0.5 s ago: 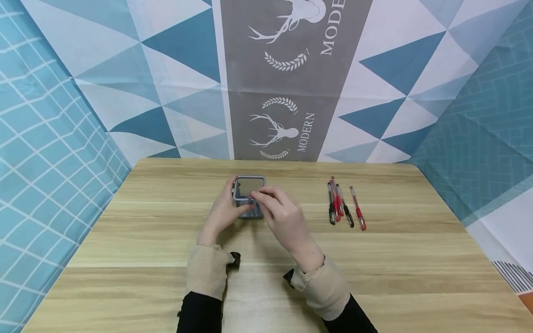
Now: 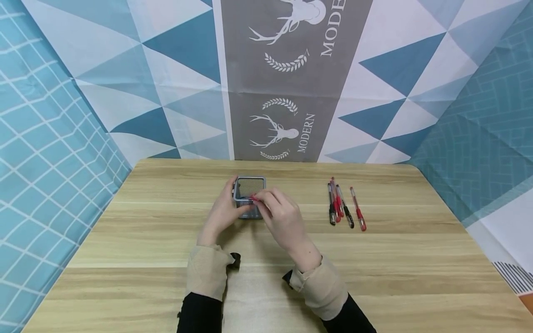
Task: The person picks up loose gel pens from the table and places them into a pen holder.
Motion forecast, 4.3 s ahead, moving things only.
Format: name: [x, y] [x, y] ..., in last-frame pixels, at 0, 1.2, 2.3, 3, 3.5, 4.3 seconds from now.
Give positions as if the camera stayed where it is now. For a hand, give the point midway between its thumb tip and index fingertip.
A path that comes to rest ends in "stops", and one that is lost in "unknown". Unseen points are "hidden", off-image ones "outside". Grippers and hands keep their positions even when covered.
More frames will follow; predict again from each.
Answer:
right hand: [249, 201] [243, 197] [250, 196] [283, 178] [300, 176] [316, 193]

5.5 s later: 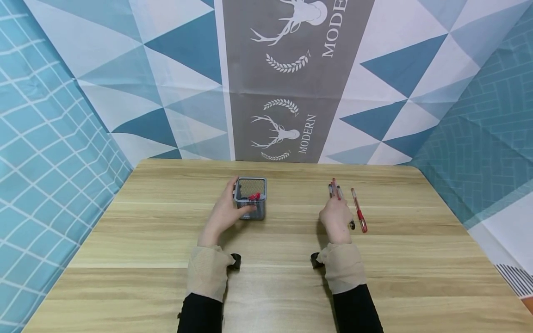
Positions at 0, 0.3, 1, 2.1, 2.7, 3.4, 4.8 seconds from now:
black gel pen: [330, 191] [330, 191] [330, 193] [326, 201] [326, 200] [329, 193] [332, 184]
right hand: [328, 209] [329, 210] [327, 212] [324, 218] [326, 212] [332, 195] [335, 179]

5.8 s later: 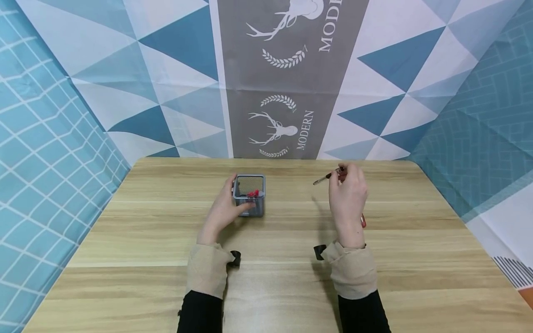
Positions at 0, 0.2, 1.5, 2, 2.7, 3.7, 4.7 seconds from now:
black gel pen: [329, 176] [327, 174] [303, 170] [295, 169] [268, 181] [251, 193] [247, 197]
right hand: [335, 168] [335, 166] [316, 159] [304, 165] [274, 179] [253, 189] [245, 195]

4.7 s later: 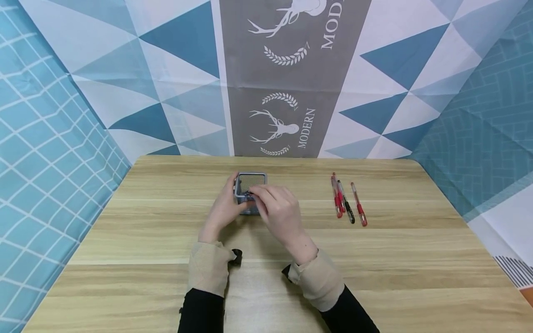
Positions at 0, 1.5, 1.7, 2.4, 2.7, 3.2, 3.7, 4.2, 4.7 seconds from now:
right hand: [246, 193] [243, 195] [243, 195] [264, 186] [287, 175] [321, 165] [330, 171] [336, 178] [347, 189]

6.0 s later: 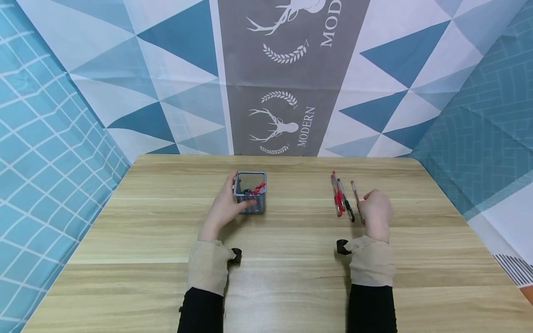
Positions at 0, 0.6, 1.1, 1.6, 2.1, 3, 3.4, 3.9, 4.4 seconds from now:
red gel pen: [357, 201] [357, 201] [358, 203] [359, 203] [360, 200] [365, 191] [366, 189] [371, 188] [367, 180]
right hand: [361, 202] [363, 216] [363, 219] [362, 220] [365, 214] [378, 193] [379, 184] [379, 176] [374, 167]

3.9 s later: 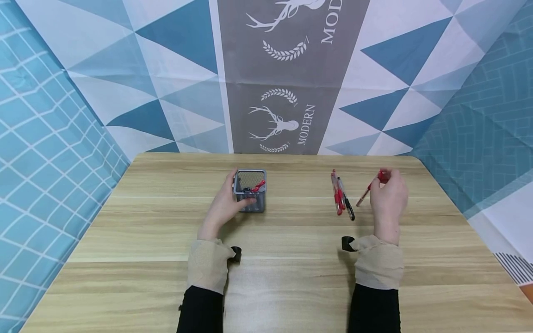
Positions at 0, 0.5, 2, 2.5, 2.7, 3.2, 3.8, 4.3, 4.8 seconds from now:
red gel pen: [371, 187] [367, 179] [329, 162] [308, 161] [301, 163] [278, 173] [262, 184] [250, 190] [248, 192]
right hand: [379, 174] [375, 165] [345, 157] [323, 158] [315, 160] [287, 170] [262, 183] [248, 188] [243, 189]

